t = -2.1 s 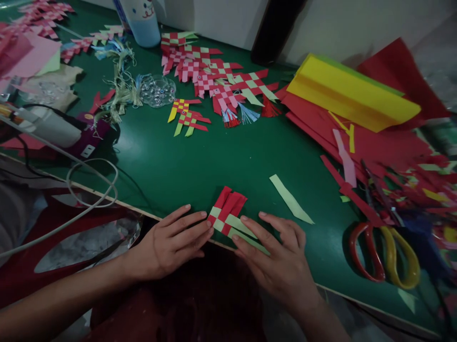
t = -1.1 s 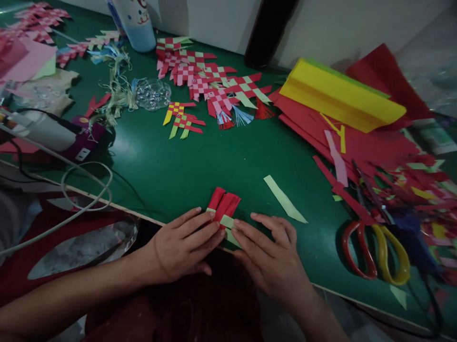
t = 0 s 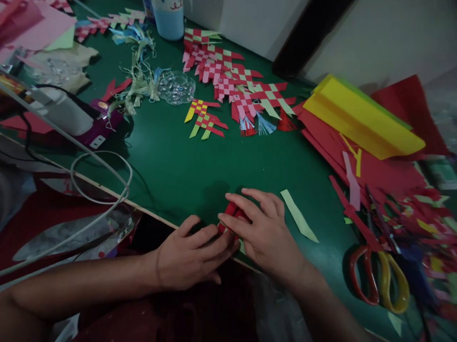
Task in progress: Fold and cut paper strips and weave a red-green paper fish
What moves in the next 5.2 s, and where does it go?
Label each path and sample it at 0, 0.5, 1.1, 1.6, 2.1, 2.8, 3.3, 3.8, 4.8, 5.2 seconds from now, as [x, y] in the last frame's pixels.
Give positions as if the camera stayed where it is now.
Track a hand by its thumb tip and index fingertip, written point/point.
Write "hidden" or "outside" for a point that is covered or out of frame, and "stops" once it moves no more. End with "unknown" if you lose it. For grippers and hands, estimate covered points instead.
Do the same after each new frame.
red and green woven paper piece: [230, 216] [230, 217] [236, 227] [235, 228] [236, 229] [236, 229] [237, 228] [235, 221] [231, 217] [237, 229]
left hand: [224, 277]/[237, 244] [221, 273]/[236, 245] [212, 270]/[223, 245] [208, 267]/[222, 243] [209, 266]/[223, 243] [207, 266]/[223, 240] [211, 267]/[222, 238] [211, 265]/[222, 237] [211, 255]/[223, 239] [216, 250]/[227, 239]
right hand: [240, 223]/[220, 218] [234, 221]/[214, 224] [259, 258]/[253, 255] [257, 266]/[254, 258] [256, 266]/[251, 258] [251, 266]/[248, 257] [246, 255]/[245, 239] [237, 245]/[235, 230] [230, 231]/[223, 220] [276, 251]/[270, 245]

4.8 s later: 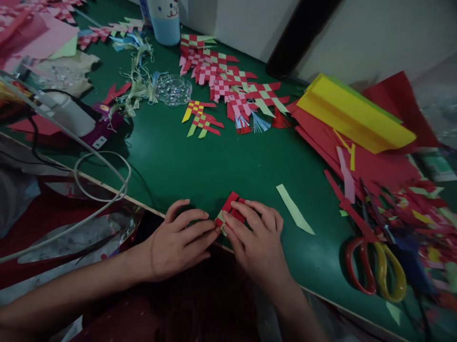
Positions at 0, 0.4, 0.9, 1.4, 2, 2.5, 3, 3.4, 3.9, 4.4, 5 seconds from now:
red and green woven paper piece: [228, 211] [234, 222] [233, 222] [234, 222] [234, 222] [234, 221] [235, 221] [233, 218] [232, 218] [233, 221] [235, 217]
left hand: [210, 247]/[221, 232] [214, 242]/[224, 232] [215, 241]/[225, 232] [214, 241]/[226, 232] [212, 241]/[225, 231] [210, 242]/[223, 230] [212, 240]/[222, 230] [213, 240]/[222, 229] [215, 243]/[226, 227] [231, 245]/[227, 217] [223, 257]/[234, 234]
right hand: [227, 224]/[221, 214] [271, 241]/[265, 236] [272, 268]/[269, 262] [282, 270]/[272, 265] [282, 270]/[273, 263] [281, 270]/[271, 264] [254, 245]/[255, 230] [239, 211]/[229, 203] [235, 204]/[224, 200] [234, 206]/[223, 199] [245, 204]/[235, 196]

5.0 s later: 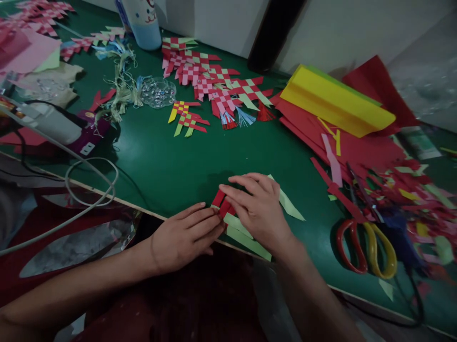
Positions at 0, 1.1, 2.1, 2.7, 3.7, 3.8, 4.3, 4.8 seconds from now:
light green folded paper strip: [287, 201] [277, 193] [233, 187] [228, 183] [211, 172] stops
left hand: [216, 249]/[225, 227] [209, 238]/[226, 229] [209, 241]/[225, 226] [210, 241]/[225, 225] [208, 241]/[225, 225] [207, 239]/[225, 225] [218, 252]/[225, 224] [213, 239]/[222, 227]
right hand: [233, 196]/[223, 189] [279, 193]/[281, 192] [244, 184]/[240, 181] [241, 179]/[237, 180] [225, 186]/[222, 187] [224, 186]/[223, 189] [226, 197]/[218, 195] [226, 214]/[221, 218]

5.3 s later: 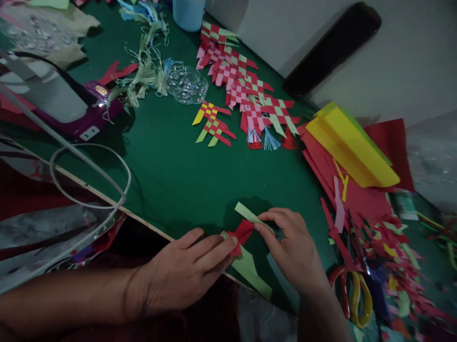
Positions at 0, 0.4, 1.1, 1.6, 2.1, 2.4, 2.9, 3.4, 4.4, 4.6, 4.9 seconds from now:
light green folded paper strip: [253, 219] [260, 224] [246, 236] [240, 233] [252, 230] [253, 228] [256, 224] [254, 210] [251, 199] stops
right hand: [259, 221]/[260, 217] [269, 225]/[265, 226] [257, 233]/[253, 238] [253, 231]/[247, 233] [258, 228]/[254, 235] [260, 226]/[256, 234] [260, 219]/[258, 229] [257, 210]/[256, 204] [245, 215]/[243, 209] [238, 213]/[236, 217] [238, 234]/[233, 231]

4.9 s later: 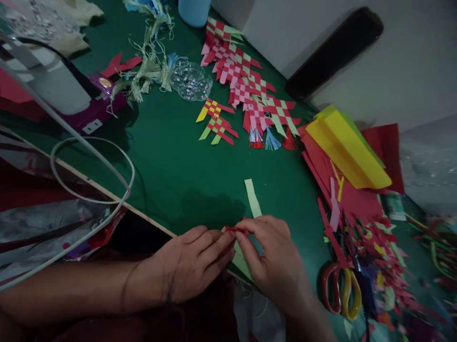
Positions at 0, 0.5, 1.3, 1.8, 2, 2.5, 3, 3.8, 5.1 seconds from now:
light green folded paper strip: [254, 203] [250, 195] [256, 231] [248, 222] [246, 219] [238, 229] [245, 220] [244, 220] [235, 227]
right hand: [240, 231]/[235, 228] [250, 198]/[253, 195] [261, 217]/[258, 218] [251, 213]/[247, 215] [251, 211]/[245, 213] [242, 222]/[237, 224] [265, 221]/[258, 212] [265, 222]/[261, 226] [260, 232]/[256, 233]

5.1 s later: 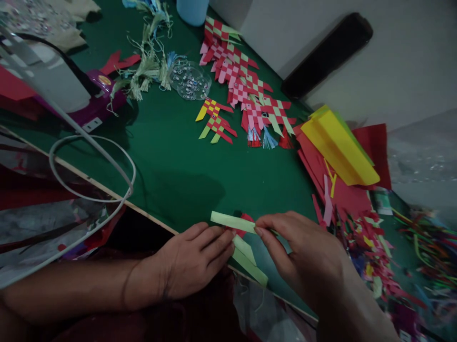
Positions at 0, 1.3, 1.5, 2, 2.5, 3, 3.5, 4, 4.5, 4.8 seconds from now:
red and green woven paper piece: [239, 237] [236, 236] [236, 236] [236, 231] [237, 229] [241, 234] [247, 232] [243, 227] [240, 226] [243, 230]
light green folded paper strip: [235, 222] [243, 231] [243, 230] [241, 233] [242, 235] [251, 237] [265, 255] [240, 261] [237, 261] [240, 253]
left hand: [220, 260]/[234, 246] [215, 254]/[229, 247] [215, 255]/[230, 247] [217, 255]/[231, 247] [220, 257]/[236, 243] [226, 244]/[235, 238] [233, 239]/[250, 228] [231, 238]/[239, 234] [230, 237]/[235, 237] [232, 235]/[238, 234]
right hand: [259, 227]/[255, 228] [262, 240]/[256, 235] [260, 240]/[255, 234] [246, 232]/[233, 220] [248, 234]/[239, 223] [249, 235]/[247, 232] [257, 247]/[251, 239] [250, 222]/[244, 209] [246, 228]/[240, 229] [245, 236]/[244, 225]

